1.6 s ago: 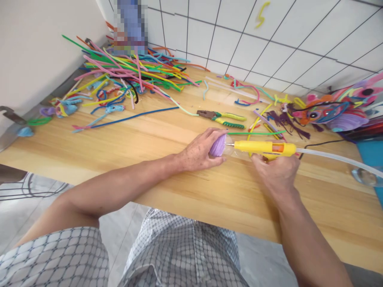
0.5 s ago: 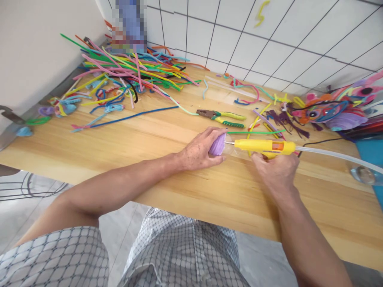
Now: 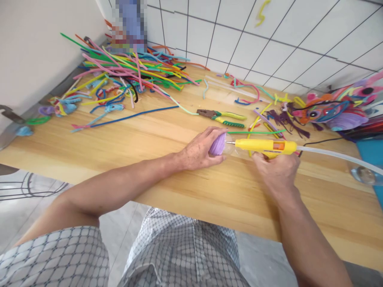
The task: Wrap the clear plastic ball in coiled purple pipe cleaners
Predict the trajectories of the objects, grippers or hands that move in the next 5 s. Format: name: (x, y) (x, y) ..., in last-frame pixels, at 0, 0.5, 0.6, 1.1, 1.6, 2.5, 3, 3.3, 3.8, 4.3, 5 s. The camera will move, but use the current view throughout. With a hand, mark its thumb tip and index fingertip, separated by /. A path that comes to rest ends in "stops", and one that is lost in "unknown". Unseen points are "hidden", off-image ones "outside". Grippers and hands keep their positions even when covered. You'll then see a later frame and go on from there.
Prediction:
yellow hot glue gun: (269, 147) (269, 147) (269, 147) (269, 147) (269, 147) (268, 146) (282, 139) (367, 147) (335, 168) stops
green pipe cleaner: (256, 133) (256, 133) (256, 133) (256, 133) (256, 133) (256, 133) (256, 133) (256, 133) (256, 133) (256, 133) (268, 114)
left hand: (224, 157)/(230, 131) (224, 158)/(231, 132) (224, 158)/(230, 132) (223, 158)/(231, 132) (224, 158)/(231, 132) (223, 158)/(231, 132) (221, 157)/(229, 131) (223, 156)/(227, 132) (223, 156)/(228, 133) (221, 150)/(223, 126) (222, 160)/(230, 135)
right hand: (259, 154)/(267, 161) (259, 154)/(268, 161) (259, 154)/(267, 161) (259, 153)/(268, 161) (259, 153)/(268, 161) (259, 154)/(265, 159) (266, 141)/(263, 142) (332, 147)/(331, 154) (320, 174)/(330, 175) (256, 148)/(250, 145) (254, 124)/(245, 125)

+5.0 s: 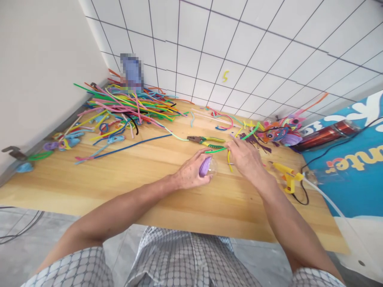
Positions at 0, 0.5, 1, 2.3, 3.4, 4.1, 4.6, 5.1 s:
green pipe cleaner: (238, 141) (243, 138) (245, 131) (239, 142) (248, 149) (249, 147) (228, 152) (225, 153)
left hand: (210, 177)/(214, 157) (211, 181)/(217, 160) (215, 185)/(220, 165) (211, 179)/(217, 161) (212, 172)/(217, 164) stops
right hand: (230, 148)/(224, 148) (232, 149)/(226, 148) (218, 158)/(218, 156) (213, 162)/(215, 161) (211, 164)/(214, 164) (211, 165)/(214, 165) (220, 165)/(221, 166) (214, 168)/(210, 167)

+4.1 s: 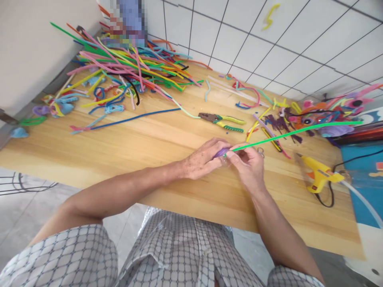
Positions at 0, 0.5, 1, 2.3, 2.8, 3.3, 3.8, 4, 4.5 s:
green pipe cleaner: (290, 134) (253, 138) (250, 138) (249, 141) stops
right hand: (226, 152)/(229, 151) (239, 153)/(239, 155) (229, 156)/(225, 153) (227, 158)/(224, 154) (227, 158)/(225, 153) (226, 159)/(223, 153) stops

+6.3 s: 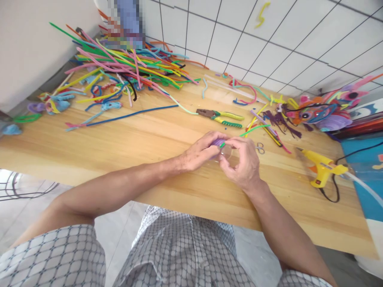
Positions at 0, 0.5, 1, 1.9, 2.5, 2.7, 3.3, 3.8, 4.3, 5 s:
clear plastic ball partly wrapped in purple pipe cleaner: (221, 149) (221, 148) (221, 147) (222, 149) (221, 152) (222, 153) (223, 155) (224, 163) (226, 167) (221, 138)
green pipe cleaner: (247, 132) (243, 129) (243, 129) (239, 127) (243, 128) (244, 129) (242, 134) (248, 149) (247, 164) (237, 111)
left hand: (221, 149)/(230, 142) (224, 155)/(230, 142) (222, 154)/(229, 140) (226, 157)/(236, 143) (227, 160)/(231, 145) (225, 158)/(232, 143) (226, 161)/(235, 147) (230, 177)/(237, 156) (226, 185)/(237, 165) (223, 153)/(226, 125)
right hand: (221, 154)/(224, 142) (222, 154)/(226, 140) (222, 155)/(226, 138) (225, 154)/(235, 135) (225, 154)/(231, 135) (226, 154)/(231, 136) (227, 155)/(229, 139) (255, 153)/(267, 136) (256, 151)/(263, 136) (230, 152)/(236, 134)

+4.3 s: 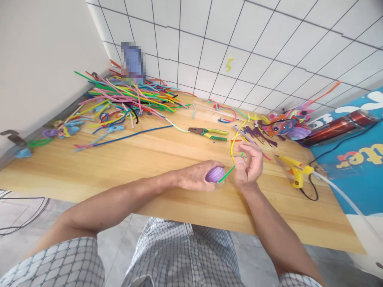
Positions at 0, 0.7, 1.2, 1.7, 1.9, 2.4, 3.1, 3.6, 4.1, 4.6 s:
clear plastic ball partly wrapped in purple pipe cleaner: (216, 175) (209, 150) (211, 153) (211, 154) (211, 154) (208, 150) stops
green pipe cleaner: (232, 169) (218, 128) (222, 130) (223, 134) (223, 135) (218, 132) (214, 132) stops
small metal scissors: (243, 157) (243, 157) (243, 157) (243, 157) (243, 157) (240, 153) (234, 146) (226, 155) (225, 155) (224, 158)
left hand: (218, 190)/(226, 172) (212, 162)/(212, 139) (216, 165)/(215, 142) (217, 166)/(216, 145) (217, 164)/(216, 145) (209, 158)/(210, 141) (211, 157)/(212, 141) stops
right hand: (236, 158)/(240, 146) (217, 161)/(220, 145) (215, 161)/(219, 147) (215, 161)/(217, 148) (214, 161)/(216, 148) (239, 154)/(237, 153) (228, 147)/(227, 146) (221, 156)/(217, 154) (221, 156)/(220, 154) (220, 158)/(218, 158)

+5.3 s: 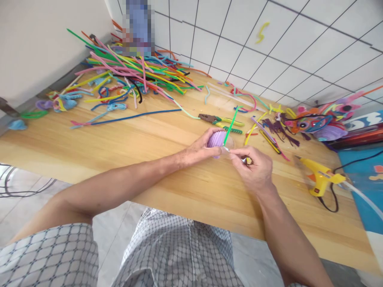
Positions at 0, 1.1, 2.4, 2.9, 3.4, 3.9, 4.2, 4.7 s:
clear plastic ball partly wrapped in purple pipe cleaner: (219, 141) (220, 143) (224, 150) (224, 154) stops
left hand: (224, 151)/(225, 132) (228, 156)/(229, 135) (226, 165)/(234, 141) (224, 168)/(239, 141) (223, 169)/(238, 148) (225, 170)/(239, 150) stops
right hand: (232, 153)/(228, 155) (232, 155)/(229, 157) (230, 153)/(232, 145) (229, 157)/(234, 143) stops

